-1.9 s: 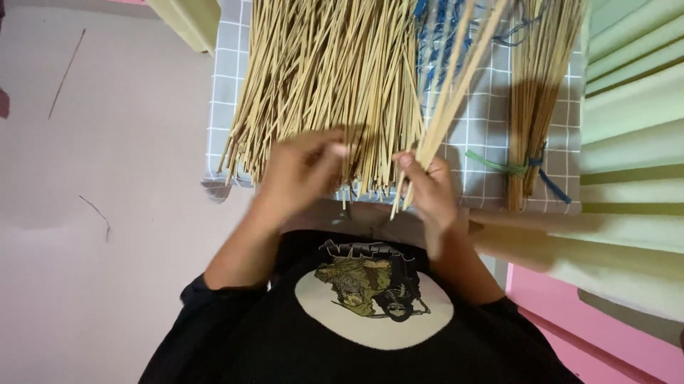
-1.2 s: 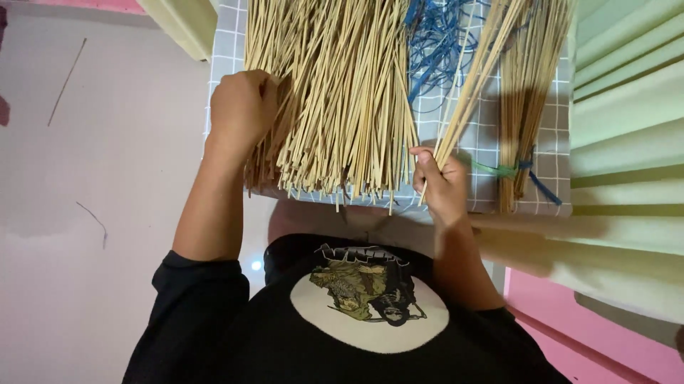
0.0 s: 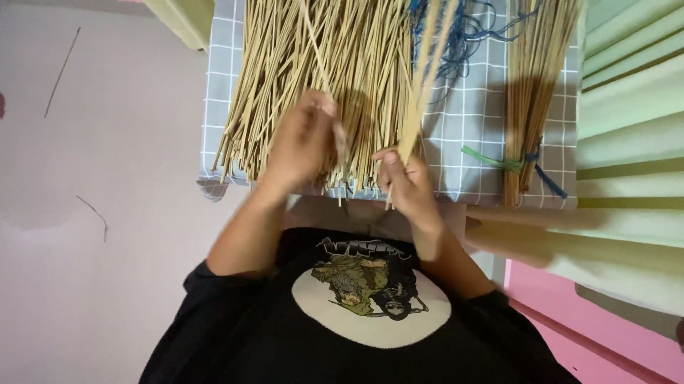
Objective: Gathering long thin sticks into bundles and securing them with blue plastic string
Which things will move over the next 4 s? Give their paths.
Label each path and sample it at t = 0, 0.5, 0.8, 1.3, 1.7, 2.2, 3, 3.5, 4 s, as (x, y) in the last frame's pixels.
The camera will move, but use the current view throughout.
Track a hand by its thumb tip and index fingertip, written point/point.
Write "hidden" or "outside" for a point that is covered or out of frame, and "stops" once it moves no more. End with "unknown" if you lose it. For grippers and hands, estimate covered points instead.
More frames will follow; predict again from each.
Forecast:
small bunch of thin sticks: (419, 91) (472, 81) (449, 84) (404, 98) (483, 87) (479, 86) (420, 93) (454, 75) (432, 80)
left hand: (323, 106)/(337, 109) (265, 68)/(260, 68) (287, 88)/(289, 90) (381, 153)/(386, 152) (265, 64)/(266, 65) (267, 67)/(260, 73) (354, 139)/(368, 139) (277, 76)/(278, 76) (290, 88)/(290, 84)
right hand: (394, 152)/(377, 162) (431, 143)/(415, 146) (420, 144)/(397, 150) (381, 163)/(372, 184) (438, 145)/(421, 150) (439, 146)/(421, 151) (399, 159)/(380, 165) (430, 146)/(417, 144) (417, 151)/(405, 139)

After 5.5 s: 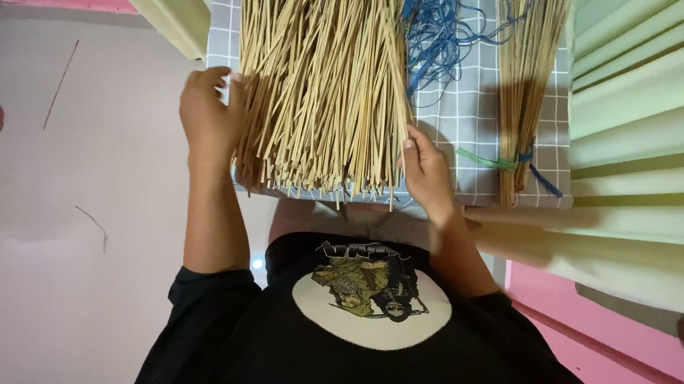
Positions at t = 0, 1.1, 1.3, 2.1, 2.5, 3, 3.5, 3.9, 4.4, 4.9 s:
thick bundle of thin sticks: (512, 91) (512, 91) (512, 91) (512, 91) (523, 82) (569, 72) (493, 50) (401, 41) (417, 50) (426, 54)
green plastic string: (503, 165) (503, 165) (503, 165) (503, 165) (488, 156) (535, 136) (483, 99) (405, 92) (408, 105) (413, 106)
left hand: (237, 80)/(229, 76) (245, 85)/(237, 81) (248, 89)/(240, 85) (234, 98)/(227, 87) (237, 110)/(231, 98) (239, 113)/(232, 98) (394, 154)/(388, 116) (407, 118)/(398, 88) (396, 124)/(388, 113) (395, 123)/(395, 113)
right hand: (408, 143)/(400, 128) (417, 136)/(411, 133) (413, 121)/(410, 115) (525, 138)/(536, 131) (493, 155)/(518, 146) (550, 139)/(567, 131) (508, 81)/(474, 76) (404, 128)/(448, 81) (408, 137)/(390, 116) (406, 146)/(387, 130)

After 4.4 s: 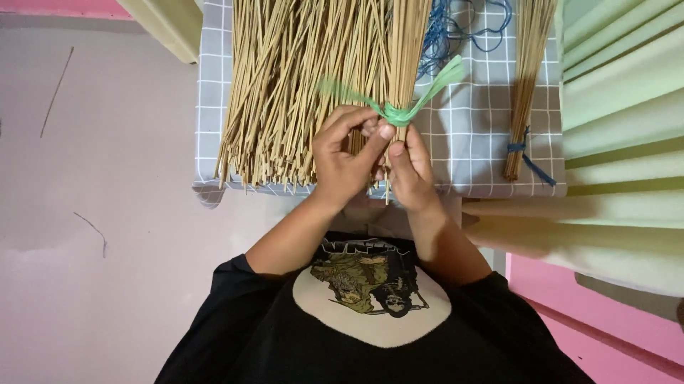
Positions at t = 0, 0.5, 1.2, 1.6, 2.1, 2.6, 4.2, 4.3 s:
thick bundle of thin sticks: (407, 53) (415, 60) (417, 72) (389, 79) (282, 76) (206, 91) (98, 151) (106, 147)
green plastic string: (398, 115) (403, 119) (401, 138) (403, 167) (370, 166) (361, 138) (168, 122) (183, 116)
left hand: (388, 126)/(379, 115) (386, 127)/(386, 116) (373, 129)/(382, 109) (278, 78)/(287, 83) (320, 92)/(327, 136) (260, 90)/(296, 127) (25, 165)/(93, 165) (42, 154)/(109, 156)
right hand: (399, 139)/(382, 116) (398, 148)/(378, 132) (405, 163)/(379, 151) (413, 180)/(379, 167) (382, 161)/(384, 103) (439, 157)/(409, 78) unknown

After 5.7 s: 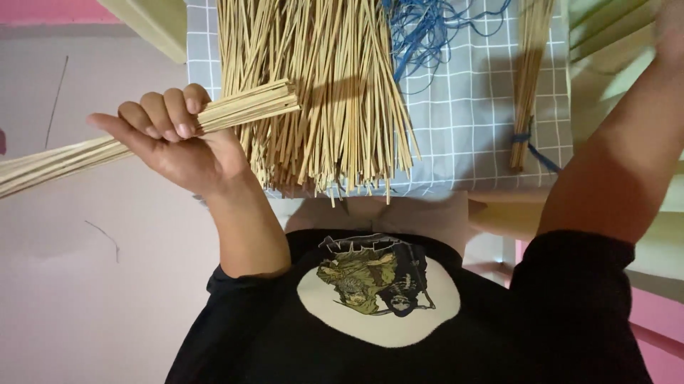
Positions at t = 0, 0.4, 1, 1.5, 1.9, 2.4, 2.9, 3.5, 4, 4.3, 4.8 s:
thick bundle of thin sticks: (139, 139) (162, 148) (172, 100) (355, 72) (394, 75) (449, 60) (411, 78) (382, 133) (410, 128) (404, 115) (403, 111)
green plastic string: hidden hidden (426, 31) (404, 22) stops
left hand: (94, 132)/(151, 148) (146, 139)/(195, 152) (250, 100)/(261, 129) (378, 115)/(372, 109) (367, 136)/(372, 133) (304, 115)/(306, 111) (331, 122)/(325, 121) (340, 132)/(345, 143) (294, 90)/(292, 89) (345, 145)/(348, 143) (369, 166)/(369, 165)

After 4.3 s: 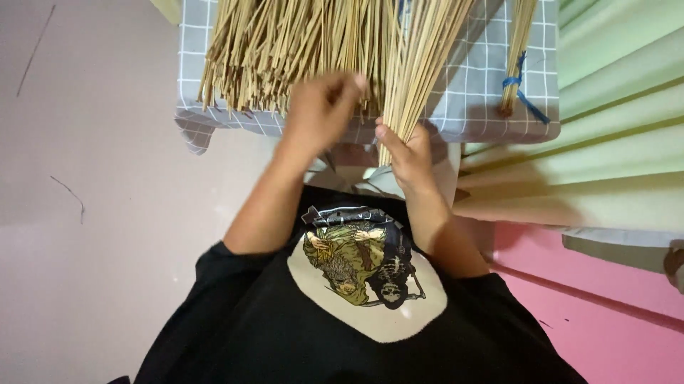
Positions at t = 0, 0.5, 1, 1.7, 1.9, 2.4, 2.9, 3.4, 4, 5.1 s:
thick bundle of thin sticks: (417, 64) (417, 55) (467, 49) (449, 53) (443, 53) (424, 63) (440, 65) (482, 58) (445, 63) (461, 60)
left hand: (355, 84)/(357, 86) (376, 114)/(376, 114) (300, 24)/(302, 27) (291, 8)/(293, 20) (297, 11)/(294, 17) (385, 128)/(389, 118) (336, 83)/(347, 85) (255, 17)/(258, 9) (388, 132)/(391, 126) (311, 27)/(308, 25)
right hand: (377, 125)/(378, 124) (372, 132)/(374, 126) (400, 132)/(401, 126) (394, 137)/(393, 131) (390, 137)/(388, 131) (372, 148)/(377, 145) (389, 135)/(382, 134) (409, 129)/(405, 125) (382, 147)/(382, 147) (396, 137)/(387, 135)

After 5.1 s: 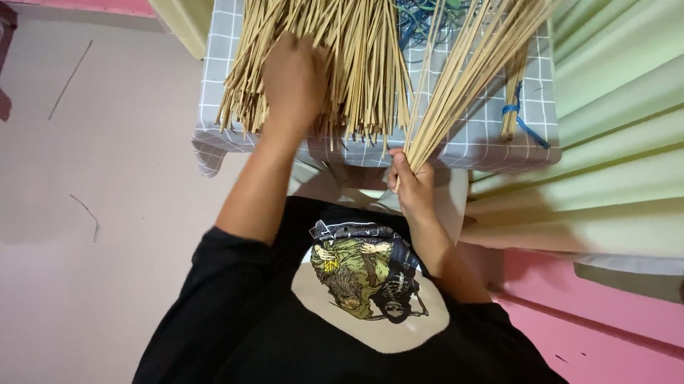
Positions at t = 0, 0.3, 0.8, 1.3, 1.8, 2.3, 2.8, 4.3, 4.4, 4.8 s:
thick bundle of thin sticks: (460, 85) (432, 87) (466, 86) (458, 79) (454, 80) (419, 86) (469, 88) (453, 83) (453, 84) (405, 86)
left hand: (320, 54)/(317, 52) (389, 152)/(391, 151) (330, 66)/(335, 77) (316, 32)/(315, 38) (317, 41)/(313, 59) (387, 145)/(390, 142) (307, 45)/(302, 54) (305, 42)/(300, 50) (305, 43)/(301, 49) (383, 147)/(388, 151)
right hand: (398, 156)/(390, 154) (383, 161)/(381, 170) (398, 156)/(392, 159) (395, 156)/(390, 158) (406, 155)/(392, 151) (389, 153)/(386, 157) (413, 149)/(407, 152) (406, 151)/(401, 156) (405, 151)/(401, 155) (382, 157)/(380, 165)

